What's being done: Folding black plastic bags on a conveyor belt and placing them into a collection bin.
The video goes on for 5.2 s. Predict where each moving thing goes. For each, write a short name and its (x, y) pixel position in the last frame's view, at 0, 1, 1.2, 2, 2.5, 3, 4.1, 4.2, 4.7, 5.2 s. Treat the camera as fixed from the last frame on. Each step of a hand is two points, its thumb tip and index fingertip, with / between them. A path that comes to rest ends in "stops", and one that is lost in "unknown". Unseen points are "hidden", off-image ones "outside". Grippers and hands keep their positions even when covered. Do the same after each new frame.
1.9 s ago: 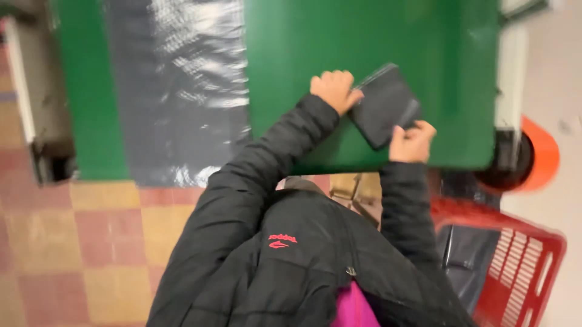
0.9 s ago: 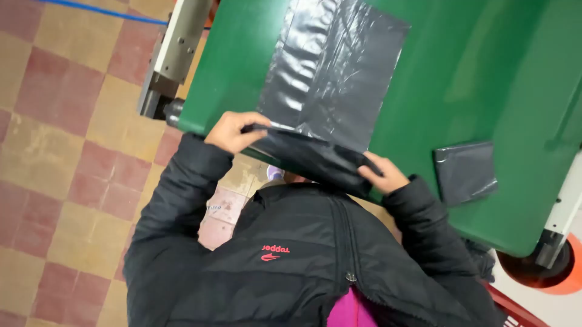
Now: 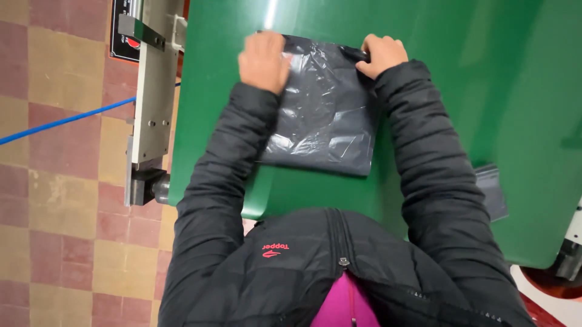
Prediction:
black plastic bag: (491, 193) (491, 193) (491, 193) (491, 193) (509, 175) (490, 172) outside outside hidden hidden
black plastic bag: (323, 107) (305, 156) (328, 165) (365, 147) (514, 182) (504, 180) outside outside outside outside
left hand: (289, 58)/(282, 40) (259, 165)/(260, 160) (294, 182)/(288, 178) (347, 126)/(334, 119) (506, 153)/(493, 145) (478, 154)/(474, 134) (475, 256)/(457, 256) (474, 253)/(457, 254) (452, 249)/(444, 246) (426, 224)/(448, 207)
right hand: (359, 62)/(367, 47) (330, 173)/(326, 167) (301, 190)/(296, 180) (359, 154)/(357, 151) (522, 174)/(512, 165) (499, 171)/(516, 178) outside outside outside (466, 249)/(473, 240)

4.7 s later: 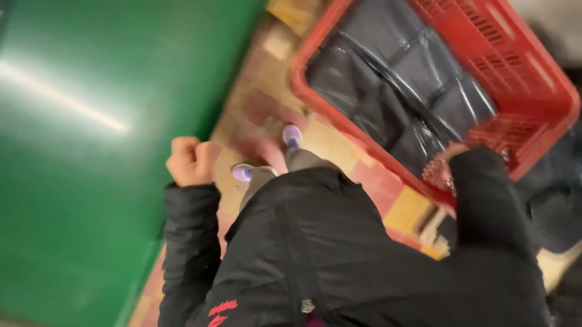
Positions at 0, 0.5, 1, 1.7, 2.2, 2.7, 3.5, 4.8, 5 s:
black plastic bag: hidden (130, 20) (117, 29) (121, 29) (132, 27) (127, 22) (146, 73) (180, 23) (150, 7)
left hand: (203, 140)/(197, 146) (206, 132)/(182, 108) (191, 119)/(188, 117) (31, 31)/(45, 32) (53, 24)/(47, 26) (120, 28)/(109, 17) (141, 120)/(119, 106) (148, 38)/(134, 42) (134, 118)/(107, 110)
right hand: (449, 151)/(449, 150) (252, 108)/(251, 93) (249, 101)/(243, 85) outside outside outside (203, 64)/(190, 63) (205, 38)/(207, 29) (151, 103)/(122, 98)

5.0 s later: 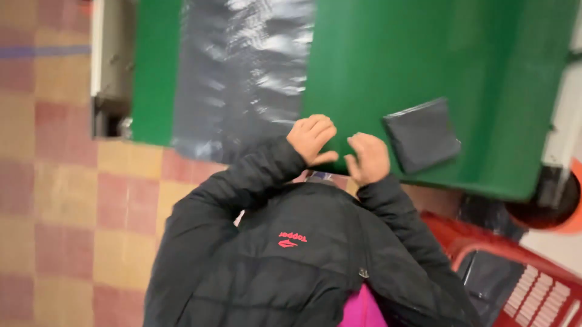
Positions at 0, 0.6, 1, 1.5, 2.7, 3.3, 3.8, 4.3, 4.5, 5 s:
black plastic bag: (422, 135) (422, 135) (422, 135) (422, 135) (422, 135) (422, 135) (422, 135) (418, 85) (414, 91) (450, 150)
black plastic bag: (244, 73) (264, 46) (273, 35) (276, 45) (255, 48) (285, 66) (291, 64) (411, 87) (410, 93) (449, 150)
left hand: (336, 152)/(331, 128) (202, 129)/(209, 114) (216, 36)/(219, 27) outside (205, 62)/(203, 44) (258, 41)/(257, 60) (280, 37)/(273, 25) (411, 57)/(402, 49) (416, 69)/(409, 53) (465, 146)/(493, 136)
right hand: (350, 155)/(352, 139) (283, 144)/(274, 132) (321, 79)/(323, 71) outside (279, 68)/(277, 64) (281, 95)/(282, 90) (293, 83)/(292, 76) (430, 92)/(460, 92) (422, 99)/(451, 93) (463, 163)/(480, 145)

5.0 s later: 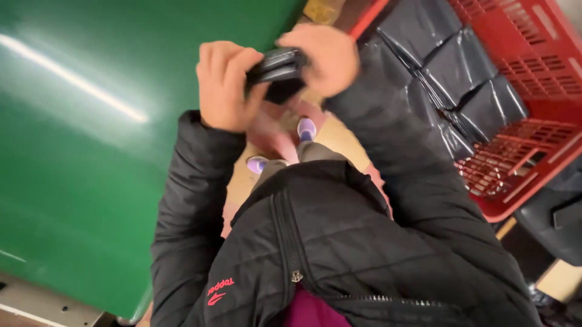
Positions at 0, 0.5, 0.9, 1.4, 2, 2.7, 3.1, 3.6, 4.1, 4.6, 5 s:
black plastic bag: (277, 73) (383, 85) (384, 73) hidden hidden hidden hidden hidden hidden hidden hidden
black plastic bag: (277, 73) (381, 85) (382, 73) (391, 52) hidden hidden hidden hidden hidden hidden hidden
black plastic bag: hidden hidden hidden hidden outside outside (108, 53) (136, 13) (130, 21) (148, 40) (149, 46)
left hand: (265, 78)/(257, 55) (274, 106)/(268, 118) (262, 116)/(258, 128) (269, 121)/(256, 131) (245, 120)/(215, 95) (238, 104)/(202, 80) (166, 147)/(167, 141) (49, 10)/(49, 9) (71, 25)/(36, 13) (91, 86)/(119, 57) (164, 99)/(147, 92)
right hand: (305, 59)/(287, 36) (400, 94)/(403, 83) (397, 89)/(400, 92) (363, 75)/(357, 54) (353, 66)/(347, 63) (274, 2)/outside (232, 11)/(229, 3) outside outside (187, 30)/(177, 28) (199, 38)/(190, 35)

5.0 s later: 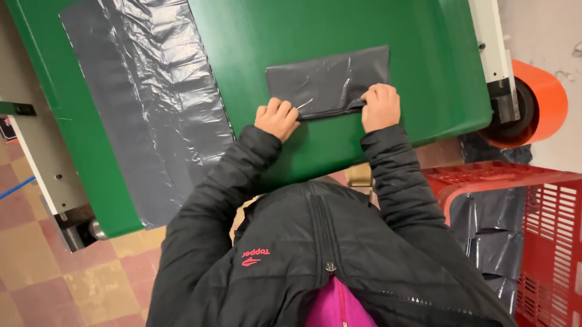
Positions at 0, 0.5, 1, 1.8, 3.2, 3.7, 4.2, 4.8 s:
black plastic bag: (327, 84) (364, 93) (344, 101) (301, 116) stops
black plastic bag: (150, 104) (150, 104) (150, 104) (160, 128) (175, 97) (173, 115) (184, 123) (219, 108)
left hand: (297, 123)/(294, 110) (336, 88)/(337, 97) (311, 98)/(295, 93) (143, 216)/(140, 206) (130, 78)/(149, 70) (123, 142)/(102, 124) (172, 169)/(168, 167) (185, 105)/(177, 108)
right hand: (366, 106)/(363, 100) (358, 131)/(355, 128) (368, 120)/(385, 105) (218, 202)/(207, 196) (162, 58)/(158, 54) (190, 131)/(185, 132) (179, 167)/(162, 157) (223, 123)/(217, 114)

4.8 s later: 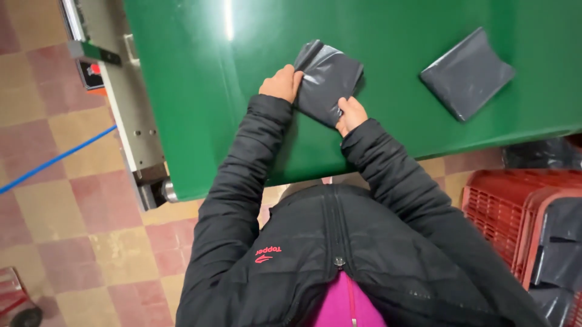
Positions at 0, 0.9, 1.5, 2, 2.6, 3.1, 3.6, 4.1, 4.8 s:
black plastic bag: (467, 74) (515, 56) (493, 67) (519, 113) outside (480, 242) hidden hidden hidden
black plastic bag: (327, 82) (486, 58) (476, 68) (495, 112) outside (489, 243) hidden hidden hidden
black plastic bag: hidden hidden hidden hidden hidden hidden (509, 62) (509, 62) (445, 35)
left hand: (304, 75)/(292, 77) (476, 30)/(469, 22) (475, 51)/(470, 36) (495, 107)/(504, 96) (543, 154)/(579, 144) (493, 157)/(506, 151) (430, 152)/(446, 130) (415, 141)/(427, 117) (409, 138)/(413, 109)
right hand: (340, 98)/(332, 88) (519, 62)/(561, 50) (491, 76)/(543, 49) (499, 114)/(514, 78) outside (480, 255)/(485, 262) (558, 213)/(578, 193) (441, 136)/(442, 129) (478, 94)/(509, 87)

